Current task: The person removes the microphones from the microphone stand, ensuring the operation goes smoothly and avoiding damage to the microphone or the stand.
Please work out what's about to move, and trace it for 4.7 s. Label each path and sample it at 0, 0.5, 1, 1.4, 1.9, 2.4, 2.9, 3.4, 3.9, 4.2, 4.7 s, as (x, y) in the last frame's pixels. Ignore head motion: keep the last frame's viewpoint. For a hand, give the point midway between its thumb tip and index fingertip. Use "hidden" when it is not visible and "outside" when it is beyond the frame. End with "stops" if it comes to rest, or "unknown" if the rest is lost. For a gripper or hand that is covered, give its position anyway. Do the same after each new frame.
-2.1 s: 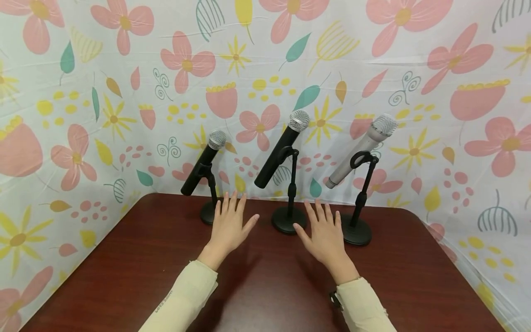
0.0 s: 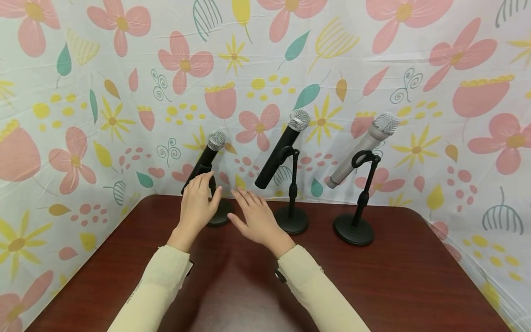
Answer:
black microphone with silver head: (203, 163) (203, 163) (203, 163) (204, 162) (204, 162) (204, 163) (205, 165) (207, 169) (215, 171) (217, 171) (221, 171)
short black microphone stand: (213, 188) (213, 188) (213, 188) (213, 188) (217, 189) (216, 190) (216, 191) (218, 192) (224, 197) (227, 200) (230, 201)
left hand: (226, 180) (215, 172) (213, 167) (213, 163) (213, 159) (215, 159) (218, 161) (222, 164) (229, 164) (232, 165) (235, 168)
right hand: (239, 203) (232, 198) (230, 195) (227, 196) (221, 196) (222, 196) (223, 198) (225, 202) (233, 205) (236, 206) (239, 210)

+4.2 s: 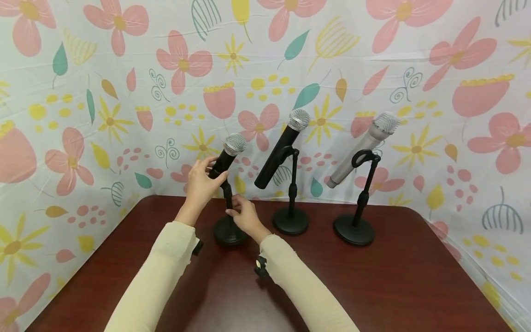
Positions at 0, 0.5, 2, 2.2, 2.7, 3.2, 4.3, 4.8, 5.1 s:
black microphone with silver head: (217, 172) (220, 172) (226, 170) (224, 166) (217, 167) (212, 165) (200, 198) (200, 214) (200, 225)
short black microphone stand: (228, 201) (231, 203) (242, 209) (241, 208) (240, 208) (237, 207) (243, 200) (240, 197) (236, 197)
left hand: (232, 165) (234, 168) (239, 161) (236, 159) (227, 158) (222, 157) (207, 184) (207, 197) (210, 205)
right hand: (235, 206) (239, 211) (250, 219) (249, 217) (248, 214) (246, 213) (250, 208) (249, 205) (243, 203)

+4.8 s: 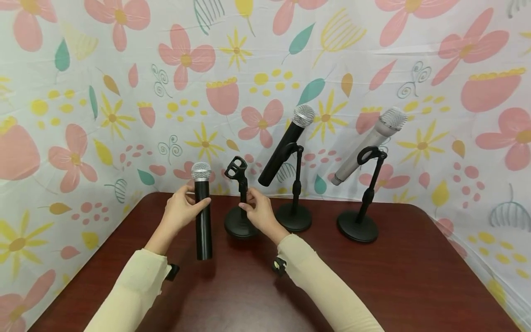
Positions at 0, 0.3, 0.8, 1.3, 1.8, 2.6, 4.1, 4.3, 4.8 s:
black microphone with silver head: (203, 212) (204, 222) (204, 237) (204, 251) (204, 259) (206, 267) (206, 264) stops
short black microphone stand: (243, 195) (239, 194) (237, 191) (235, 189) (233, 188) (230, 189) stops
left hand: (211, 194) (214, 203) (215, 218) (219, 231) (222, 241) (224, 250) (225, 247) (225, 247) (223, 243)
right hand: (252, 203) (247, 201) (244, 198) (242, 195) stops

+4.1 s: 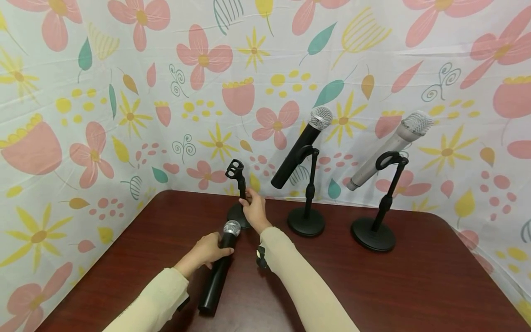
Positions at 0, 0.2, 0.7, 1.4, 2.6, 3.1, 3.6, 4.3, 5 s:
black microphone with silver head: (220, 268) (221, 269) (221, 268) (224, 291) stops
left hand: (236, 249) (236, 249) (234, 245) (235, 230) (284, 166) (302, 150) (311, 140) (318, 135) (319, 137)
right hand: (250, 194) (250, 194) (252, 197) (261, 212) (331, 191) (322, 188) (320, 189) stops

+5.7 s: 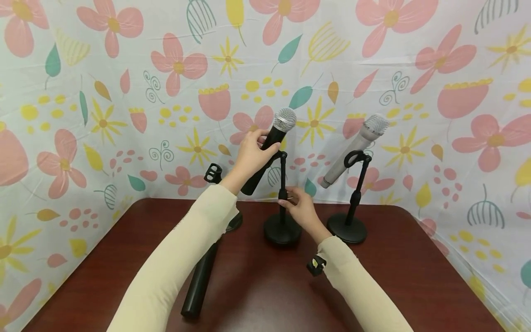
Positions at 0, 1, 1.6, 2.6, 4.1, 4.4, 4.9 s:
black microphone with silver head and yellow mark: (266, 154) (257, 159) (254, 158) (257, 154) (236, 200) (236, 209) (234, 228)
tall black microphone stand: (283, 193) (274, 199) (273, 198) (275, 197) (274, 191) stops
left hand: (284, 138) (276, 144) (273, 141) (272, 136) (246, 175) (246, 185) (245, 204)
right hand: (289, 194) (279, 203) (279, 204) (280, 203) (279, 194) stops

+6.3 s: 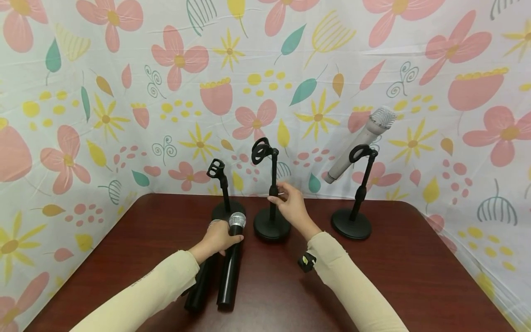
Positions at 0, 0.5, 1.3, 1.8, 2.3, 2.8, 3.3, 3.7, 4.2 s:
tall black microphone stand: (274, 189) (273, 189) (271, 191) (268, 187) (265, 182) stops
left hand: (245, 240) (244, 245) (243, 245) (241, 243) (234, 232) (236, 220) (243, 194) (251, 148) (264, 137)
right hand: (279, 191) (278, 192) (277, 193) (275, 190) (271, 184) stops

